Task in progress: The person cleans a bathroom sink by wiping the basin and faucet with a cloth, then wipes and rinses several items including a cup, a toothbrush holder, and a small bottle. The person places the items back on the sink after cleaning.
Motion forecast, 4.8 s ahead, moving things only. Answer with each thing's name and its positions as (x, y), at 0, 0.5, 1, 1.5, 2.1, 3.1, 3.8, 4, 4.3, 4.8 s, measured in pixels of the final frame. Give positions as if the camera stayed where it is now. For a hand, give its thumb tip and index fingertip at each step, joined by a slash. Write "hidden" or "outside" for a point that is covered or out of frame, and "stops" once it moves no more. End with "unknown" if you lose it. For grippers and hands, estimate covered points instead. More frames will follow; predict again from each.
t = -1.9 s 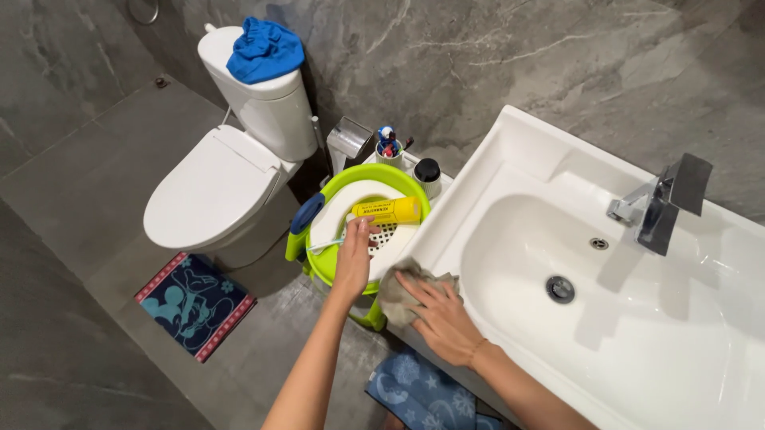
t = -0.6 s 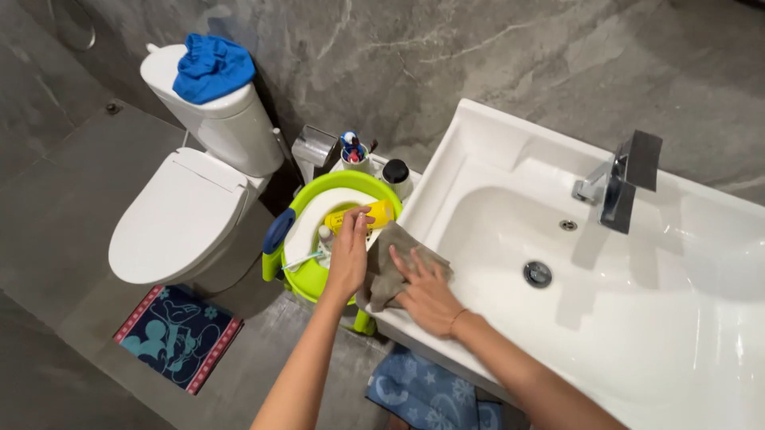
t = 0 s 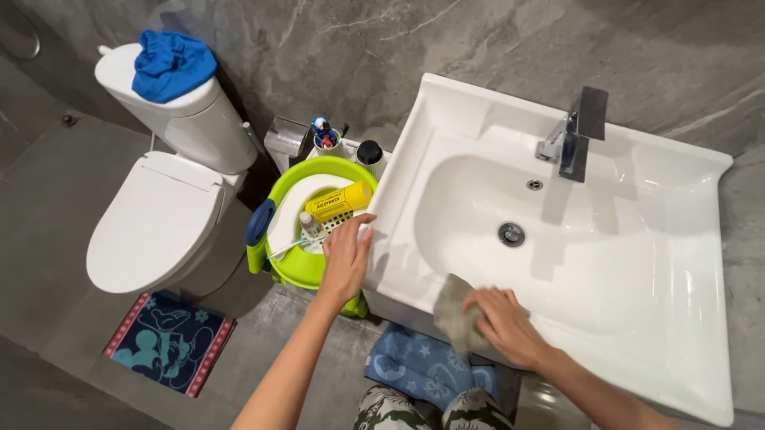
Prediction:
grey-green cleaning cloth: (461, 315) (446, 306) (530, 317) (578, 357) (538, 347) (597, 357) (607, 372) (650, 377) (680, 355) (702, 354)
left hand: (369, 233)/(370, 219) (409, 253)/(411, 235) (439, 260)/(440, 244) (477, 287)/(476, 267) (495, 290)/(495, 271) (503, 277)/(501, 259) (537, 281)/(537, 259) (549, 285)/(550, 261) (563, 272)/(570, 246) (572, 276)/(589, 243)
right hand: (471, 325)/(458, 310) (449, 340)/(429, 296) (525, 337)/(527, 311) (561, 380)/(545, 341) (528, 359)/(517, 322) (600, 360)/(596, 342) (592, 371)/(595, 342) (633, 372)/(634, 346) (672, 358)/(672, 324) (710, 354)/(698, 323)

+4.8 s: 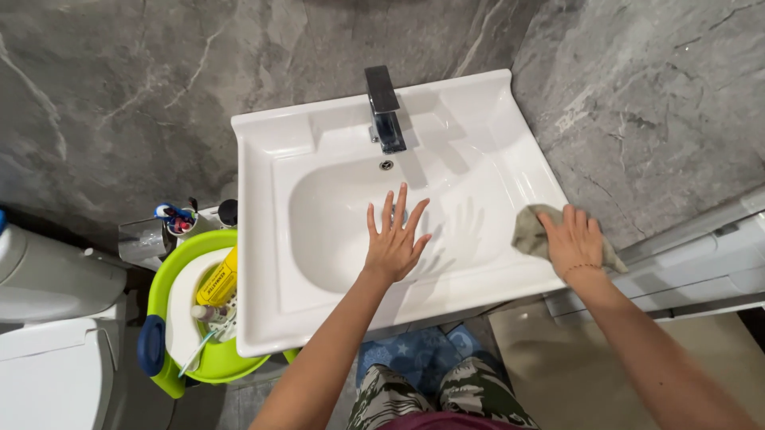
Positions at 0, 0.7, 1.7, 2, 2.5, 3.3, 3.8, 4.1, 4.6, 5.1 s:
grey-green cleaning cloth: (555, 236) (548, 236) (524, 187) (497, 150) (522, 197) (530, 202) (534, 269) (499, 214) (463, 204) (532, 191)
left hand: (429, 234)/(425, 200) (449, 231)/(439, 199) (472, 201)/(457, 173) (474, 192)/(457, 164) (476, 195)/(459, 166) (487, 208)/(471, 180) (468, 223)/(458, 208) (467, 198)/(471, 199) (443, 188)/(443, 178) (459, 170)/(458, 160)
right hand: (558, 233)/(541, 214) (549, 234)/(531, 217) (518, 182)/(503, 167) (492, 152)/(479, 128) (517, 217)/(503, 181) (543, 217)/(506, 195) (555, 261)/(540, 243) (545, 187)/(507, 187) (488, 174)/(483, 167) (537, 148)/(554, 140)

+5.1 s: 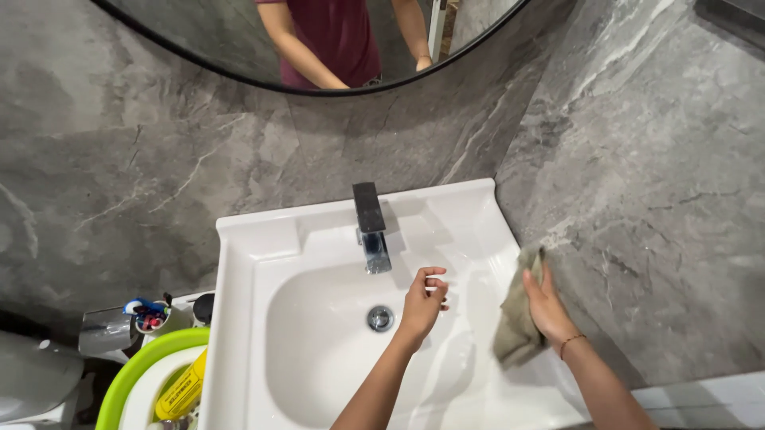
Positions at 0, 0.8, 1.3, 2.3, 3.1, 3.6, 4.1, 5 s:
grey-green cleaning cloth: (521, 311) (487, 246) (468, 229) (444, 216) (418, 209) (398, 233) (400, 212) (445, 282)
left hand: (445, 287)/(444, 274) (438, 258)/(432, 242) (436, 244)/(430, 226) (419, 232)/(412, 211) (352, 226)/(361, 210) (337, 217)/(337, 209) (319, 220)/(321, 216) (283, 256)/(294, 258)
right hand: (524, 269)/(541, 256) (481, 256)/(480, 241) (472, 241)/(455, 220) (446, 237)/(427, 208) (426, 229)/(413, 218) (403, 243)/(394, 236) (403, 227)/(383, 211) (448, 268)/(430, 260)

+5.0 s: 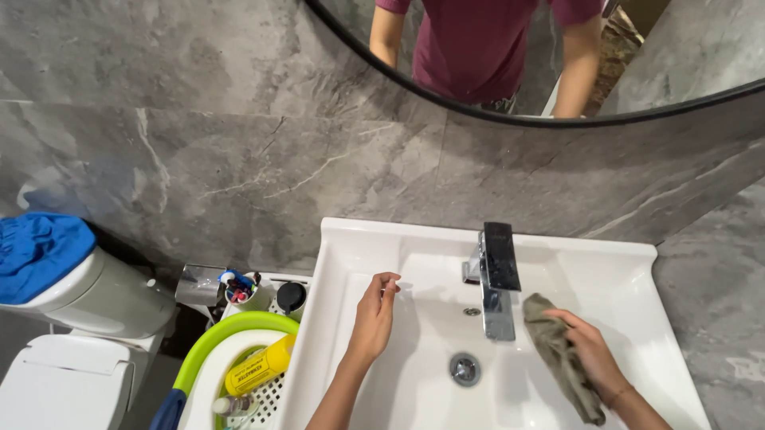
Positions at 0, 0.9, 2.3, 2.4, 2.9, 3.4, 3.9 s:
grey-green cleaning cloth: (559, 352) (438, 284) (478, 222) (479, 234) (493, 277) (548, 288) (491, 320)
left hand: (391, 282)/(398, 282) (367, 294)/(371, 279) (392, 263)/(392, 245) (405, 256)/(405, 239) (427, 260)/(430, 248) (431, 272)/(433, 261) (441, 294)/(443, 281)
right hand: (568, 337)/(545, 318) (432, 298)/(432, 257) (493, 241)/(447, 207) (501, 256)/(452, 230) (550, 308)/(494, 281) (573, 295)/(539, 253) (515, 353)/(506, 345)

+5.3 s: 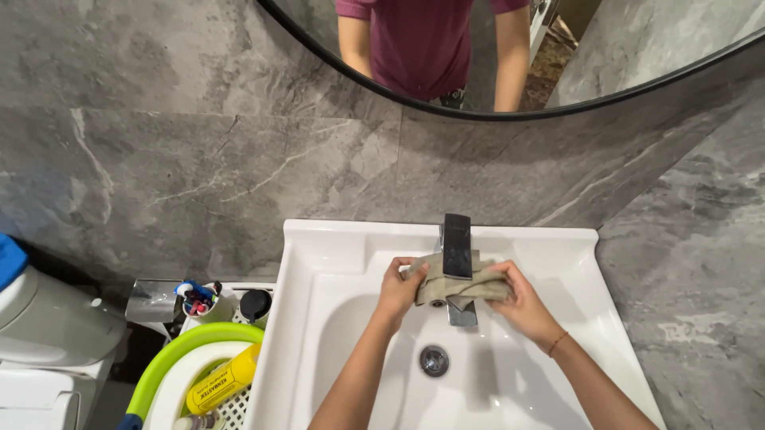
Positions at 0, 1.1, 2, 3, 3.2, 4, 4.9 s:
grey-green cleaning cloth: (458, 282) (432, 231) (460, 211) (403, 249) (412, 253) (431, 312) (435, 287)
left hand: (429, 265)/(418, 264) (405, 247)/(396, 227) (420, 222)/(434, 210) (421, 252)/(414, 222) (439, 263)/(442, 239) (423, 333)/(428, 300) (398, 264)/(393, 274)
right hand: (488, 308)/(487, 281) (471, 224)/(457, 221) (500, 209)/(489, 204) (493, 249)/(488, 232) (505, 261)/(499, 247) (453, 355)/(472, 306) (502, 290)/(501, 272)

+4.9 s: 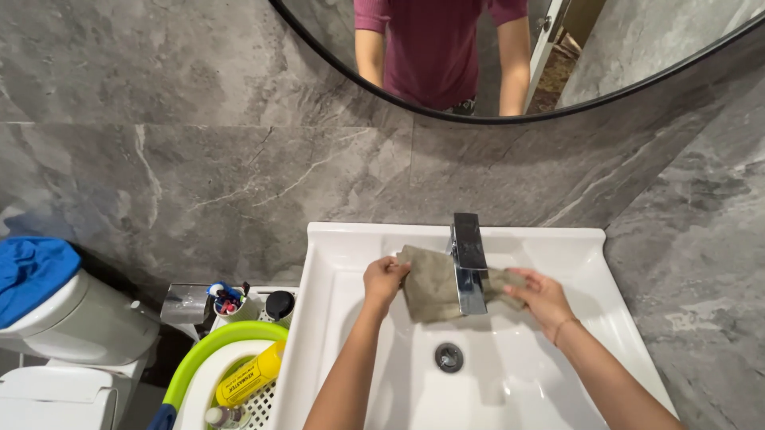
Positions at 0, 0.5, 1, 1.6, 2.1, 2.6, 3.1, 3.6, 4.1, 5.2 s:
grey-green cleaning cloth: (445, 287) (445, 264) (446, 262) (457, 293) (469, 313) (500, 269) (530, 342) (455, 330) (394, 338) outside
left hand: (410, 266)/(405, 274) (414, 255)/(413, 260) (442, 254)/(443, 251) (438, 289)/(435, 285) (451, 309)/(452, 302) (433, 306)/(435, 300) (401, 348)/(407, 343) (357, 351)/(367, 338) (339, 346)/(352, 326) (286, 404)/(305, 377)
right hand: (509, 290)/(508, 273) (510, 254)/(512, 248) (479, 255)/(473, 244) (500, 290)/(499, 280) (467, 330)/(481, 285) (485, 296)/(492, 263) (540, 369)/(515, 355) (456, 335)/(475, 315) (404, 358)/(393, 333) outside

